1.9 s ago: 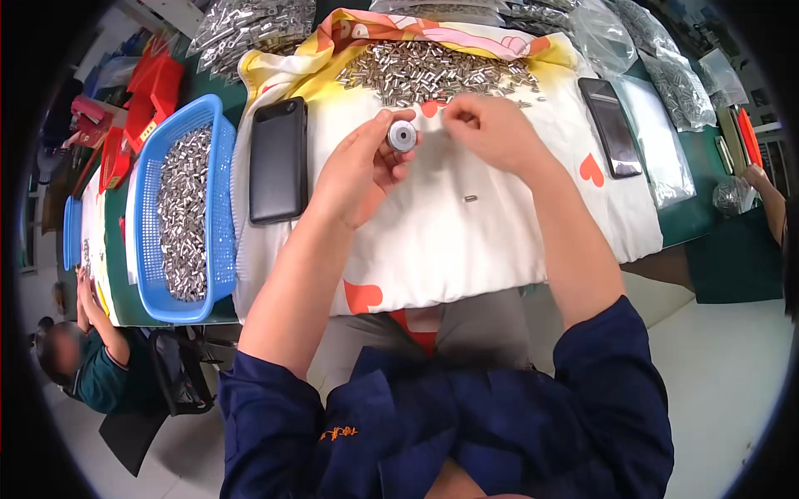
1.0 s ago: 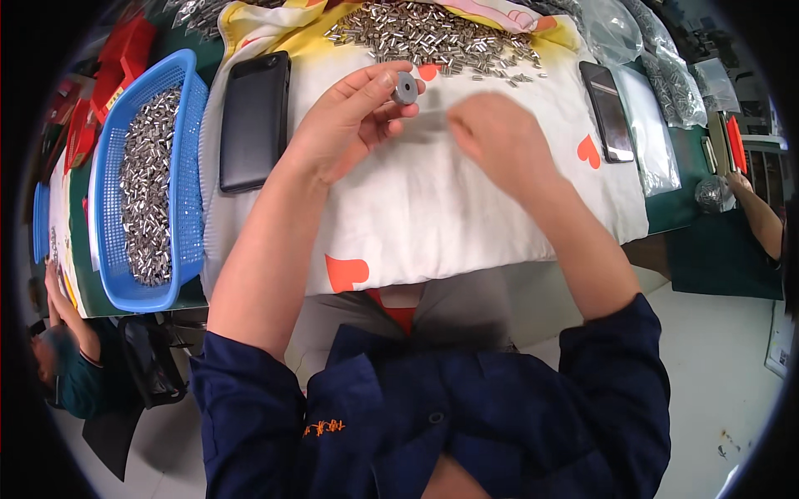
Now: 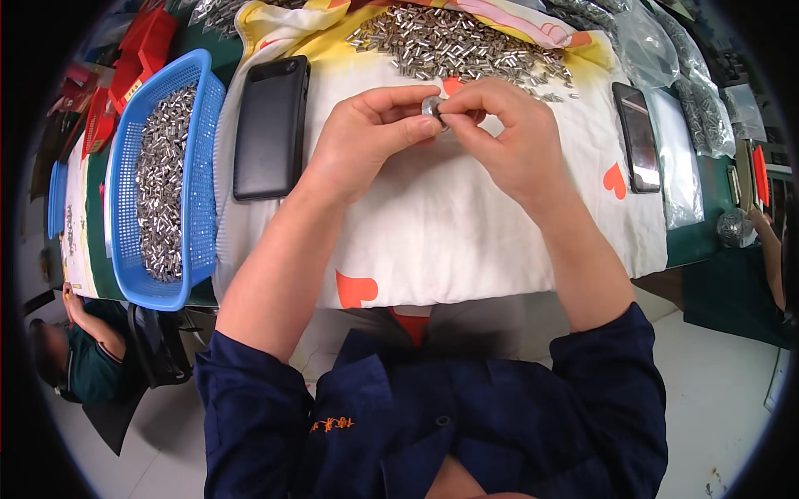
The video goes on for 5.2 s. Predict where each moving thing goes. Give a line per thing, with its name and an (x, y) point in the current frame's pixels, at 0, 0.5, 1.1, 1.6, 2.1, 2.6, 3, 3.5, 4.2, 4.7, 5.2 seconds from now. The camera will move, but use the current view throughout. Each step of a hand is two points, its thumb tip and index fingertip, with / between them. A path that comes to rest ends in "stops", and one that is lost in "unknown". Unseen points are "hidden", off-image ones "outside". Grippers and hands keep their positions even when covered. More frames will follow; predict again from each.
round metal ring gauge: (433, 111) (450, 130) (444, 114) (437, 111) (452, 134) (446, 120) (436, 110) (445, 124) (438, 111) (431, 105) (455, 138)
small metal sleeve: hidden hidden (459, 96) (444, 113) (451, 177) stops
small metal sleeve: hidden hidden hidden hidden hidden hidden (443, 112) (455, 121) (420, 181) stops
left hand: (431, 122)/(436, 93) (447, 144)/(452, 115) (439, 127)/(443, 98) (438, 124)/(439, 98) (448, 152)/(453, 121) (445, 136)/(448, 108) (437, 124)/(440, 96) (447, 141)/(447, 112) (438, 125)/(441, 97) (431, 117)/(434, 91) (455, 157)/(455, 127)
right hand: (457, 114)/(454, 109) (483, 83)/(480, 77) (471, 97)/(471, 91) (461, 118)/(459, 108) (495, 87)/(493, 80) (472, 92)/(470, 91) (463, 116)/(457, 108) (469, 117)/(463, 109) (465, 114)/(461, 106) (467, 118)/(458, 112) (543, 315)/(523, 340)

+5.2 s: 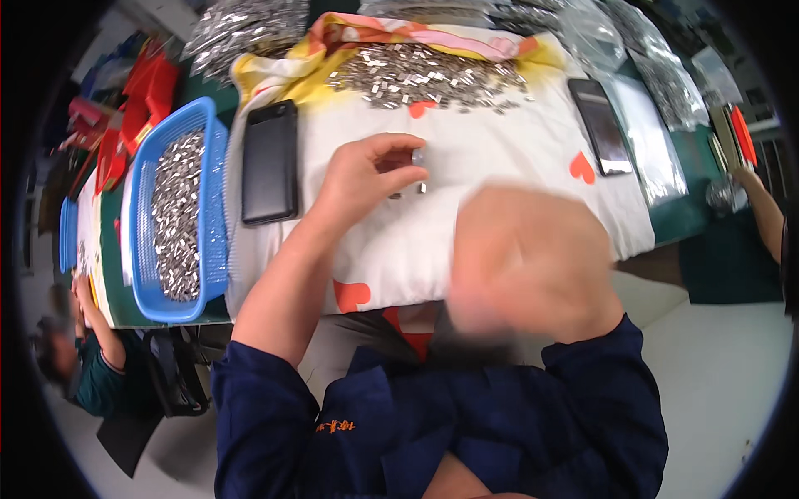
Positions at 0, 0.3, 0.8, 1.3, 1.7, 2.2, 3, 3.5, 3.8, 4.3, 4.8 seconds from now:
round metal ring gauge: (418, 157) (417, 164) (433, 173) (427, 165) (449, 178) (412, 147) (397, 136) (407, 150) (407, 149) (396, 138) (409, 150)
small metal sleeve: hidden hidden hidden hidden hidden hidden (402, 136) (391, 193) stops
left hand: (421, 172)/(418, 148) (418, 181)/(418, 152) (431, 189)/(433, 159) (431, 184)/(431, 157) (440, 194)/(441, 163) (414, 161)/(413, 132) (401, 147)/(398, 124) (407, 163)/(405, 140) (407, 161)/(409, 138) (399, 148)/(398, 126) (411, 162)/(409, 140)
right hand: (485, 274)/(462, 290) outside (489, 311)/(460, 307) (495, 226)/(476, 203) (546, 232)/(536, 201) (444, 108)/(445, 108) (417, 135)/(415, 129) (460, 108)/(457, 98) (467, 110)/(464, 109) (420, 138)/(414, 131) (438, 118)/(433, 109)

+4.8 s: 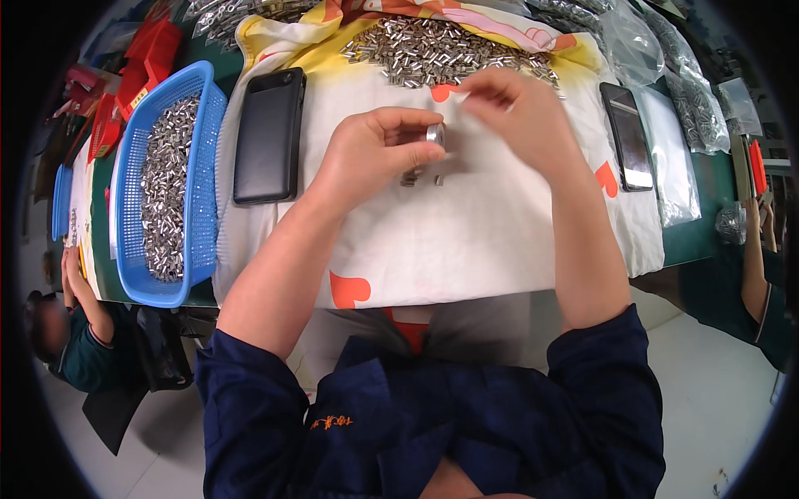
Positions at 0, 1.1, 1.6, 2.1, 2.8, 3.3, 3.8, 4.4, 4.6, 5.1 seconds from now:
round metal ring gauge: (436, 135) (424, 116) (420, 116) (413, 120) (413, 118) (412, 119) (404, 126) (401, 109) (413, 118) (438, 122)
small metal sleeve: hidden (431, 117) (427, 118) (423, 121) (426, 119) (426, 119) (421, 126) (465, 93) (458, 90) (491, 110)
left hand: (436, 148)/(436, 123) (425, 129)/(425, 104) (423, 129)/(422, 104) (417, 131)/(414, 104) (414, 136)/(412, 98) (412, 134)/(409, 100) (403, 141)/(404, 108) (405, 123)/(407, 97) (399, 112)/(414, 92) (412, 99)/(433, 111)
right hand: (473, 104)/(468, 93) (449, 122)/(445, 116) (446, 123)/(443, 115) (447, 124)/(442, 122) (444, 122)/(442, 114) (442, 123)/(443, 119) (436, 131)/(434, 121) (468, 105)/(470, 98) (470, 99)/(464, 96) (523, 140)/(519, 127)

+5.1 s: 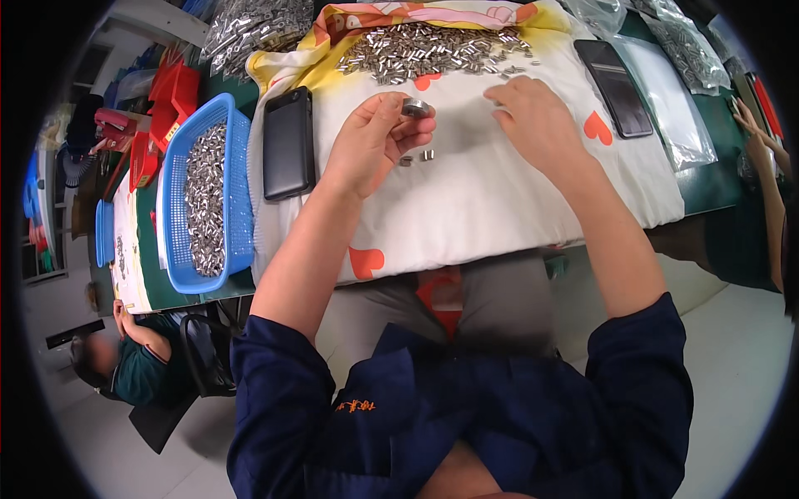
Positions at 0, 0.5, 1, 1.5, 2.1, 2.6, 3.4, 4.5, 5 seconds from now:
round metal ring gauge: (417, 109) (484, 166) (465, 154) (424, 116) (423, 95) (427, 93) (430, 107) (412, 96) (420, 96)
small metal sleeve: (464, 88) (495, 99) (495, 99) (495, 99) (495, 99) (495, 99) (495, 99) (495, 99) (481, 90)
small metal sleeve: hidden hidden hidden hidden (422, 81) (433, 77) (435, 103) (431, 156) (431, 156)
left hand: (389, 94)/(411, 101) (487, 177)/(484, 153) (465, 166)/(463, 140) (424, 116)/(424, 96) (408, 97)/(420, 75) (414, 101)/(420, 78) (427, 113)/(431, 85) (394, 96)/(409, 74) (403, 101)/(415, 75)
right hand: (502, 109)/(497, 99) (489, 70)/(484, 67) (479, 69)/(479, 66) (488, 63)/(487, 61) (430, 83)/(414, 78) (442, 78)/(424, 71) (447, 100)/(438, 84) (485, 51)/(478, 43) (507, 101)/(506, 99)

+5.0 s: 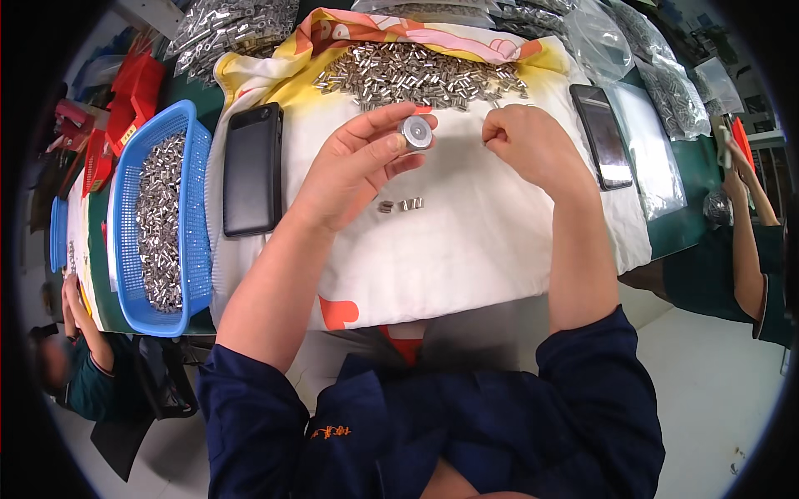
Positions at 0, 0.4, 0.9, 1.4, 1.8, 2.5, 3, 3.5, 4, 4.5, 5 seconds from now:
round metal ring gauge: (416, 132) (401, 134) (418, 127) (426, 134) (427, 140) (426, 134) (418, 127) (417, 128) (417, 126) (407, 117) (415, 120)
small metal sleeve: (477, 130) (468, 121) (452, 109) (434, 135) (433, 141) (433, 136) (427, 126) (426, 128) hidden hidden hidden
left hand: (398, 136)/(413, 105) (376, 132)/(397, 107) (402, 133)/(411, 99) (418, 145)/(428, 112) (422, 151)/(426, 118) (422, 147)/(428, 115) (416, 140)/(421, 107) (416, 140)/(425, 110) (409, 139)/(415, 105) (398, 130)/(404, 95) (409, 132)/(414, 100)
right hand: (499, 141)/(497, 139) (489, 137)/(491, 133) (462, 113)/(455, 105) (452, 136)/(448, 128) (451, 141)/(448, 135) (445, 138)/(447, 130) (438, 132)/(435, 118) (437, 132)/(439, 123) (535, 151)/(533, 140) (469, 105)/(473, 102) (434, 118)/(429, 108)

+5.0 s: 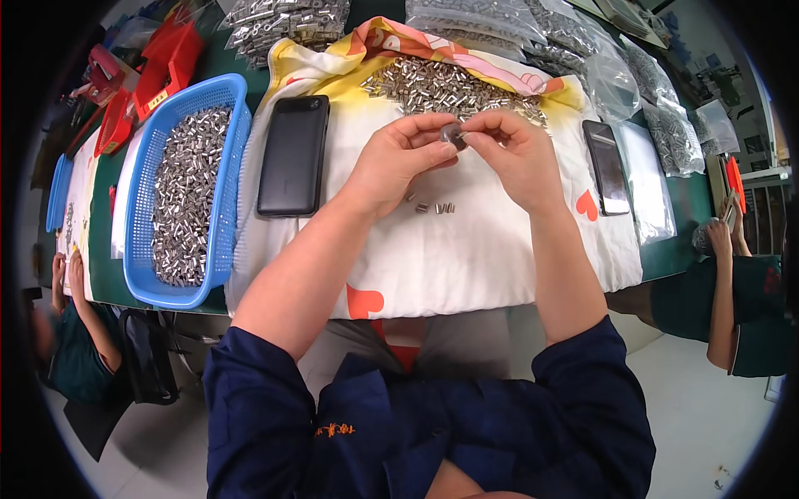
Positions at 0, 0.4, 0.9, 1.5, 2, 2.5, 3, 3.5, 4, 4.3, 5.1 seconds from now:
round metal ring gauge: (453, 136) (453, 142) (452, 145) (452, 145) (457, 154) (449, 142) (445, 139) (445, 140) (449, 146) (448, 139) (457, 163)
small metal sleeve: (462, 135) (461, 142) (459, 146) (458, 145) (430, 215) stops
small metal sleeve: hidden hidden hidden hidden (470, 124) (467, 129) (470, 137) (459, 137) (457, 148) (456, 143) hidden
left hand: (449, 145)/(453, 118) (450, 150)/(456, 125) (452, 154)/(455, 128) (447, 148)/(454, 128) (452, 163)/(461, 135) (448, 155)/(452, 129) (444, 148)/(446, 123) (444, 153)/(446, 125) (450, 157)/(450, 133) (443, 143)/(447, 122) (455, 178)/(463, 155)
right hand: (471, 136)/(468, 127) (470, 144)/(469, 136) (472, 145)/(467, 138) (480, 147)/(466, 139) (484, 124)/(479, 119) (479, 137)/(477, 131) (487, 138)/(480, 131) (474, 146)/(469, 137) (467, 148)/(465, 141) (469, 145)/(464, 136) (477, 141)/(474, 136)

